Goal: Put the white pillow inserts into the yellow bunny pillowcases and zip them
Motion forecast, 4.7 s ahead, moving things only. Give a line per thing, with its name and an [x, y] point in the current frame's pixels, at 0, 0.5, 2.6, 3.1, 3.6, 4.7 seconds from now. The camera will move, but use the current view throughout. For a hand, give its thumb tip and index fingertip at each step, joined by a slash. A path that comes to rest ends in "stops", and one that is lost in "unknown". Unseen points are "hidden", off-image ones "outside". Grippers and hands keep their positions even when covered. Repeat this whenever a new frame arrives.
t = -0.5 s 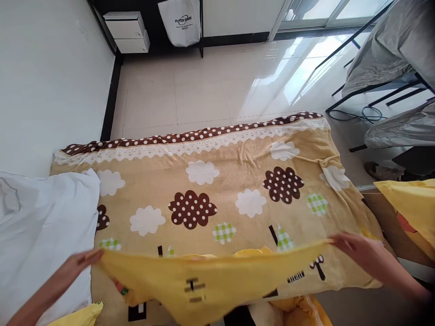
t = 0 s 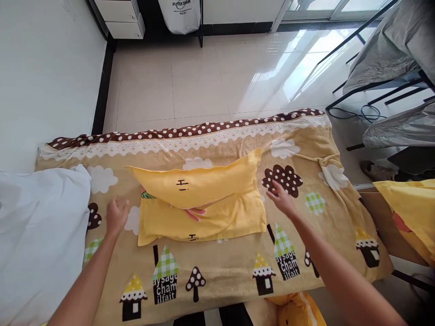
yellow bunny pillowcase: [201, 201] [200, 200] [199, 218] [199, 216] [198, 214] [200, 211]
left hand: [129, 202]/[118, 197] [147, 238]/[146, 237] unknown
right hand: [265, 192]/[271, 182] [259, 225]/[263, 228] [269, 246]/[278, 247] [252, 235]/[254, 224] [231, 235]/[232, 223] [201, 204]/[200, 194]

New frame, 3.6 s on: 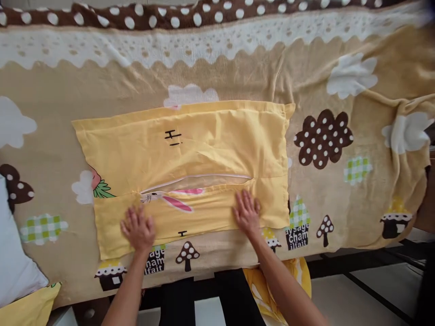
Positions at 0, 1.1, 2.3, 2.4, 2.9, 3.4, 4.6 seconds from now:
yellow bunny pillowcase: [190, 181] [193, 179] [185, 174] [186, 173] [186, 176] stops
left hand: [151, 217]/[141, 205] [184, 169]/[179, 152] [132, 144]/[120, 134] [131, 145]/[120, 134] [132, 146]/[121, 136] [130, 143]/[117, 134] [129, 143]/[116, 132]
right hand: [234, 207]/[236, 193] [195, 171]/[193, 155] [181, 132]/[177, 114] [197, 128]/[195, 111] [274, 116]/[286, 105] [188, 141]/[187, 123] [253, 151]/[263, 135]

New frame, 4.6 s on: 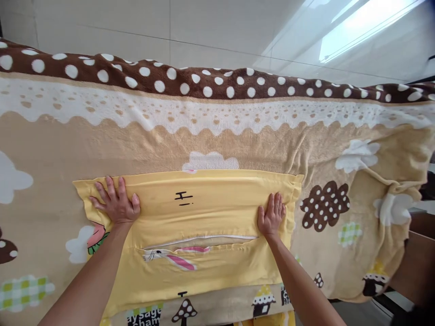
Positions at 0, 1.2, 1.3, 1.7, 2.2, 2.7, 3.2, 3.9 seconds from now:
yellow bunny pillowcase: [192, 238] [200, 221] [198, 223] [195, 225] [192, 231] [192, 226] [197, 234] [197, 235]
left hand: [135, 194]/[121, 179] [166, 268]/[160, 252] [135, 281]/[122, 269] [189, 270]/[184, 252] [143, 272]/[128, 255] [161, 210]/[152, 191] [139, 200]/[131, 182] [140, 199]/[132, 182]
right hand: [261, 208]/[273, 195] [219, 259]/[220, 249] [244, 259]/[250, 249] [213, 267]/[219, 258] [244, 255]/[253, 248] [233, 212]/[236, 196] [164, 230]/[156, 216] [269, 189]/[282, 175]

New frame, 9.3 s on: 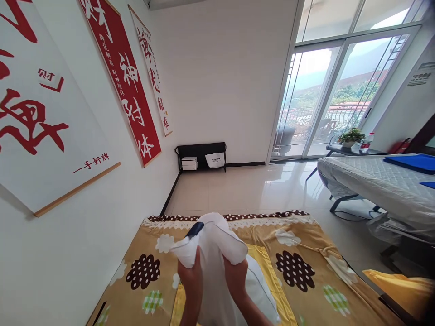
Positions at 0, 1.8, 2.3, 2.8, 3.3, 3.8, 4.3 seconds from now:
yellow bunny pillowcase: [262, 272] [262, 272] [221, 260] [217, 259] [216, 247] [218, 249] [218, 257]
white pillow insert: [219, 276] [277, 262] [267, 270] [259, 276] stops
left hand: [196, 248]/[189, 245] [204, 282]/[201, 281] [223, 290]/[226, 291] [221, 293]/[219, 290] [213, 278]/[216, 275] [217, 280]/[218, 272] [225, 294]/[224, 300]
right hand: [222, 247]/[226, 244] [240, 268]/[235, 269] unknown

